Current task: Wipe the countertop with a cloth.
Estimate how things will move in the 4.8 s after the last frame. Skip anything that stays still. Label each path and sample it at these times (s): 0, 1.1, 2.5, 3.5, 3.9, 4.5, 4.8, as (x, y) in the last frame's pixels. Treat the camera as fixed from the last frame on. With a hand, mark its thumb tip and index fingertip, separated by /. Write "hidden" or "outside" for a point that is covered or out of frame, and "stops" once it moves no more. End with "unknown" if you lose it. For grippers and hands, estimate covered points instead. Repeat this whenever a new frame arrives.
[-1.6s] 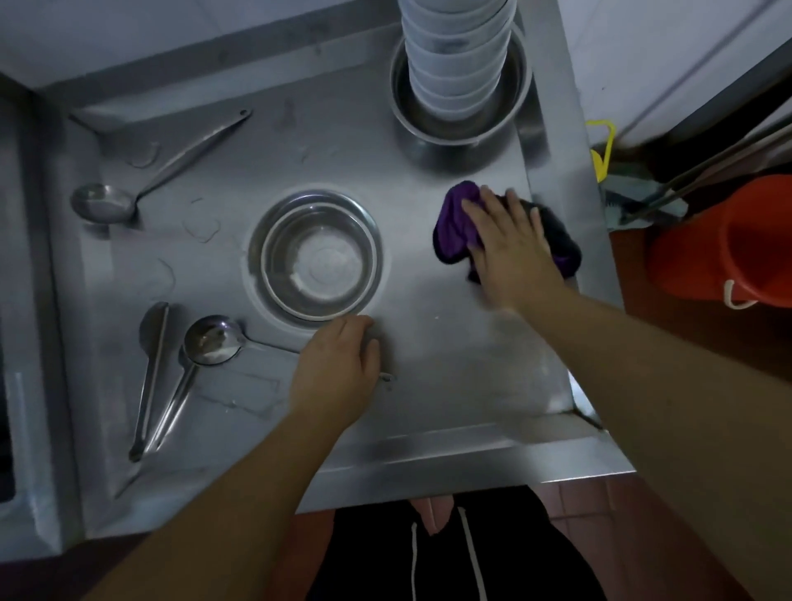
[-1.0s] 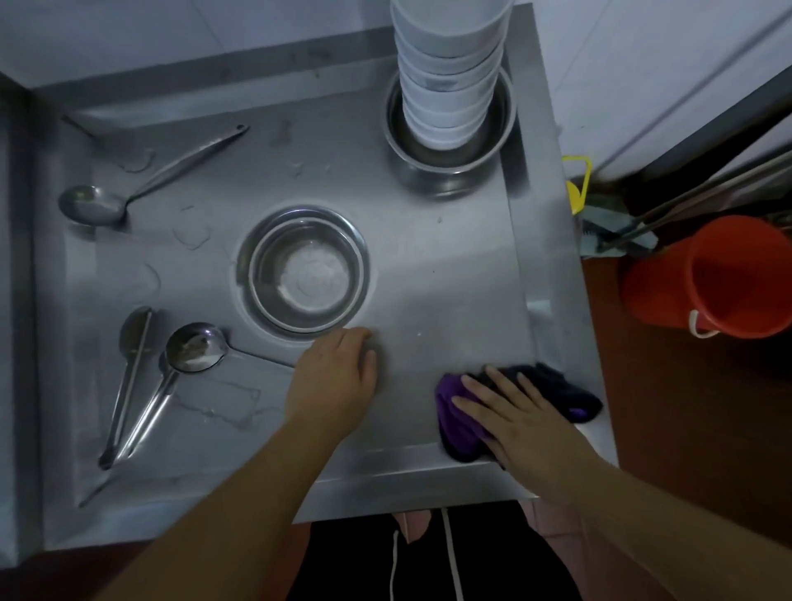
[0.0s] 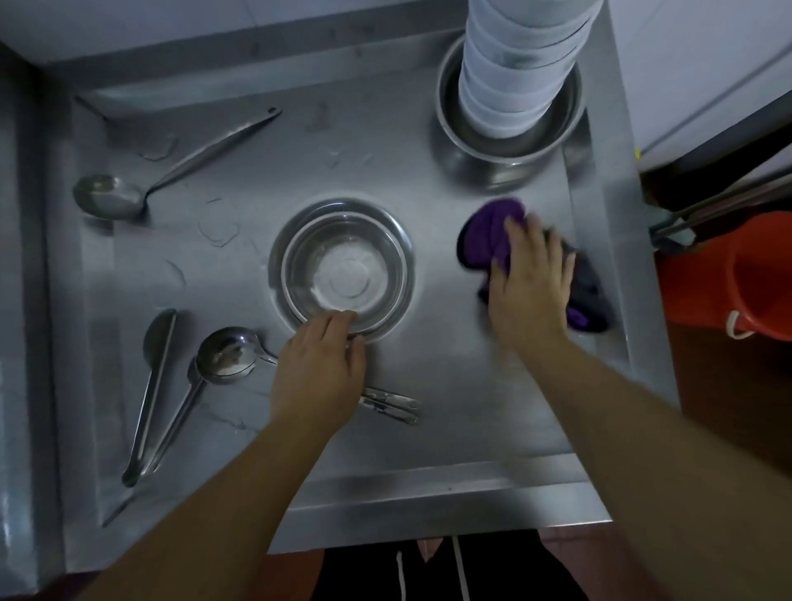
purple and black cloth: (530, 263) (384, 139) (505, 272) (544, 258) (546, 257) (519, 78) (505, 148)
steel basin with stack of white bowls: (512, 82) (512, 82) (512, 82) (508, 74) (408, 96) (361, 111) (361, 109)
left hand: (354, 341)/(348, 317) (284, 250)/(285, 242) (338, 260)/(338, 240) (453, 146)/(460, 139) (361, 161)/(358, 154) (315, 171)/(313, 169) (319, 169)/(313, 158)
right hand: (500, 260)/(512, 224) (354, 135)/(364, 95) (479, 283)/(484, 245) (509, 271)/(511, 226) (510, 269)/(512, 223) (485, 86)/(492, 38) (466, 173)/(449, 139)

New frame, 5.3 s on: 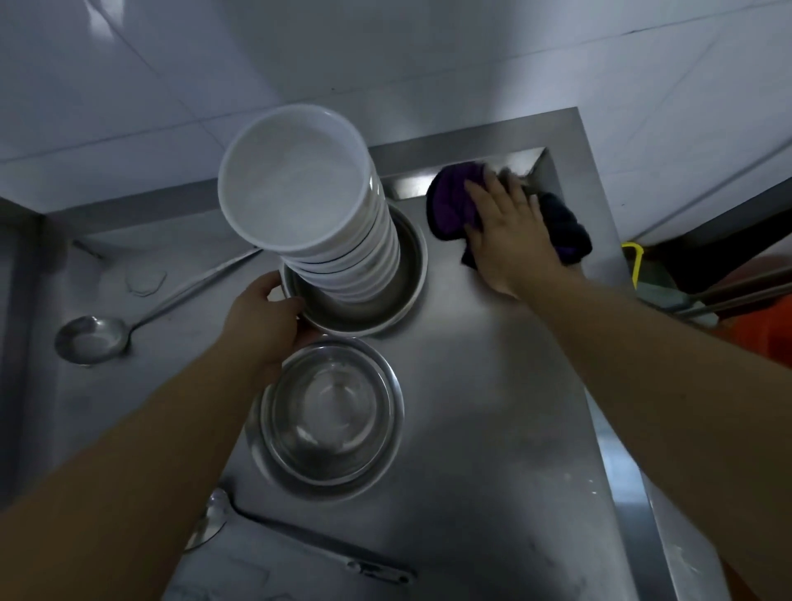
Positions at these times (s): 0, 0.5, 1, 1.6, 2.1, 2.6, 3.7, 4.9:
purple and black cloth: (505, 217) (542, 418) (552, 448) outside (472, 467) (513, 417) (479, 485) outside
steel basin with stack of white bowls: (343, 250) (404, 235) (484, 208) stops
steel ladle: (272, 527) (272, 527) (272, 527) (272, 527) (272, 527) (272, 527) (272, 527) (213, 597)
left hand: (305, 311)/(302, 276) (360, 296)/(355, 261) (438, 279)/(415, 248) (357, 395)/(366, 384) (305, 431)/(311, 402) (303, 413)/(308, 387) (263, 454)/(267, 419) outside
right hand: (469, 224)/(469, 184) (503, 436)/(493, 382) (501, 462)/(495, 405) outside (443, 466)/(435, 416) (482, 409)/(499, 365) (458, 483)/(461, 433) (297, 588)/(308, 554)

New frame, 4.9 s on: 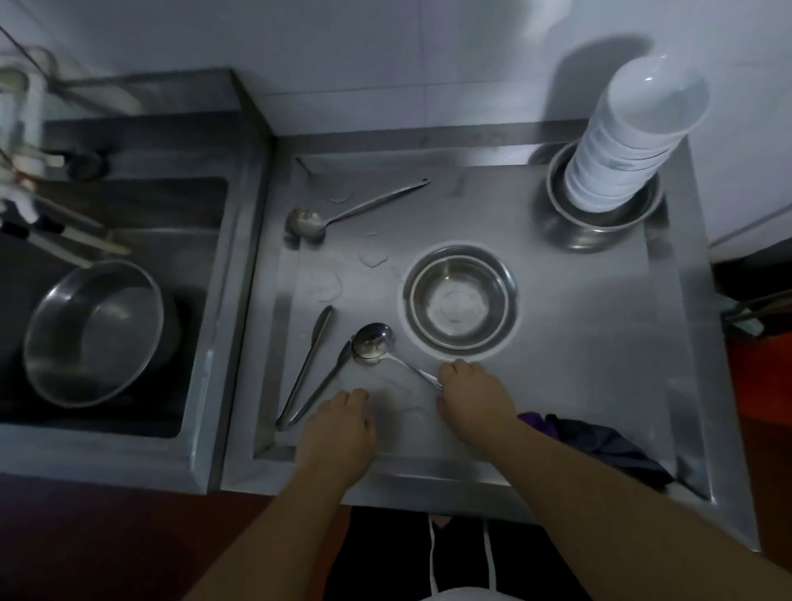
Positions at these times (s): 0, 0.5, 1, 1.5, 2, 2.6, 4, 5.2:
steel ladle: (411, 367) (408, 362) (407, 377) (448, 368) (577, 333) (578, 325) (582, 317) (582, 317)
steel ladle: (350, 212) (350, 212) (350, 212) (350, 212) (350, 212) (350, 212) (356, 210) (555, 315)
left hand: (367, 414)/(364, 392) (340, 391)/(344, 374) (331, 384)/(338, 366) (375, 367)/(380, 352) (451, 362)/(456, 346) (451, 364)/(454, 349) (296, 282)/(298, 269) (410, 319)/(418, 299)
right hand: (442, 393)/(447, 379) (427, 371)/(421, 365) (410, 385)/(413, 389) (444, 374)/(439, 380) (572, 338)/(571, 335) (575, 323)/(576, 325) (356, 198)/(356, 197) (547, 323)/(548, 317)

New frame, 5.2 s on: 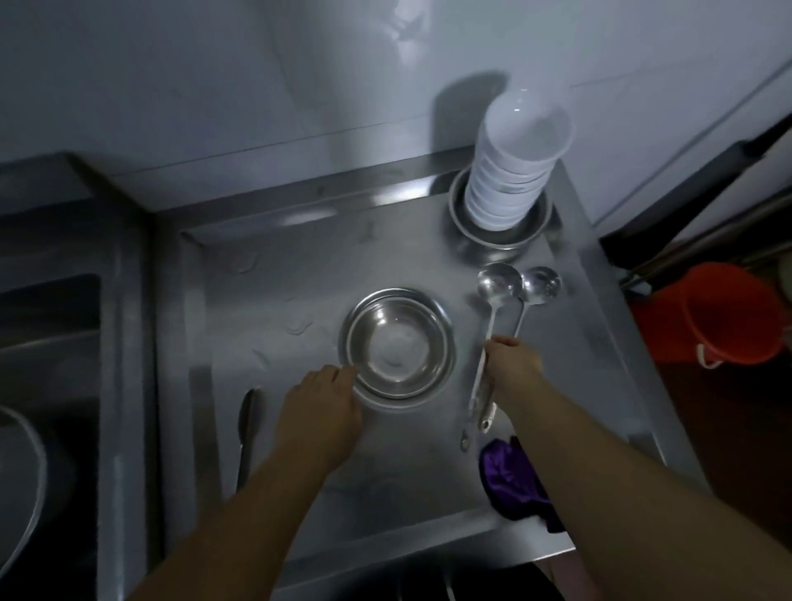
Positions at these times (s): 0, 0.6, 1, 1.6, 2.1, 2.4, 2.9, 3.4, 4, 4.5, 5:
purple and black cloth: (514, 481) (514, 481) (514, 481) (514, 481) (514, 481) (514, 481) (514, 481) (514, 481) (514, 481) (545, 481) (374, 505)
steel ladle: (489, 337) (515, 346) (508, 340) (515, 332) stops
steel tongs: (247, 444) (247, 444) (247, 444) (247, 444) (259, 453) (263, 450) (371, 392) (502, 359) (519, 351) (505, 365) (505, 365)
left hand: (349, 389)/(352, 363) (398, 400)/(394, 374) (385, 417)/(383, 390) (293, 464)/(278, 441) (273, 493)/(233, 468) (267, 495)/(239, 479) (366, 440)/(343, 420) (492, 401)/(469, 378) (513, 384)/(488, 361) (417, 414)/(402, 399) (266, 462)/(264, 451)
right hand: (484, 348)/(483, 342) (517, 346)/(514, 341) (514, 336)/(511, 336) (396, 403)/(401, 386) (337, 450)/(346, 437) (356, 453)/(365, 441) (449, 442)/(450, 434) (566, 431)/(564, 425) (555, 423)/(553, 410) (512, 501)/(499, 456) (359, 538)/(342, 503)

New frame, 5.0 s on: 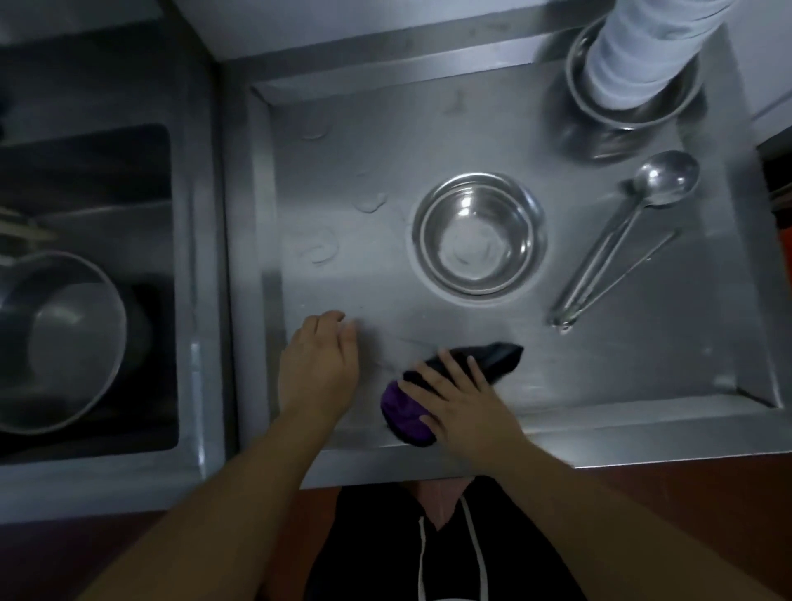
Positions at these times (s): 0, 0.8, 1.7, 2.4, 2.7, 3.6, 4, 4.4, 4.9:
purple and black cloth: (445, 389) (375, 397) (329, 409) (350, 218) (374, 241) (328, 193) (278, 110) (297, 213) (380, 110)
left hand: (344, 327)/(339, 320) (277, 303)/(275, 291) (229, 283)/(221, 267) (290, 225)/(282, 209) (319, 219)/(307, 201) (267, 185)/(258, 173) (243, 207)/(233, 190) (239, 213)/(229, 196) (244, 223)/(238, 208)
right hand: (426, 417)/(410, 385) (360, 427)/(346, 398) (320, 450)/(299, 423) (333, 248)/(322, 212) (366, 277)/(341, 251) (320, 231)/(296, 206) (248, 111)/(261, 82) (287, 264)/(261, 240) (358, 131)/(366, 91)

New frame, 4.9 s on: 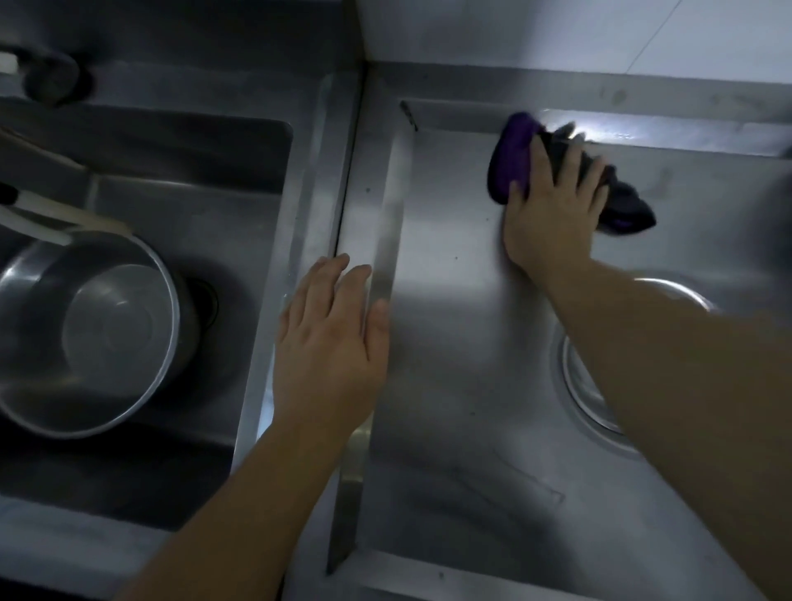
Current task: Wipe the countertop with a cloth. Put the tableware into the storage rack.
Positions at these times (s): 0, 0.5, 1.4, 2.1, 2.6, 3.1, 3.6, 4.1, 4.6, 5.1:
purple and black cloth: (563, 176) (466, 328) (609, 580) outside outside hidden hidden hidden hidden hidden
left hand: (375, 302)/(363, 270) (380, 342)/(372, 305) (500, 530)/(485, 469) outside outside unknown
right hand: (516, 188)/(541, 141) (451, 363)/(428, 321) (576, 592)/(569, 535) outside unknown

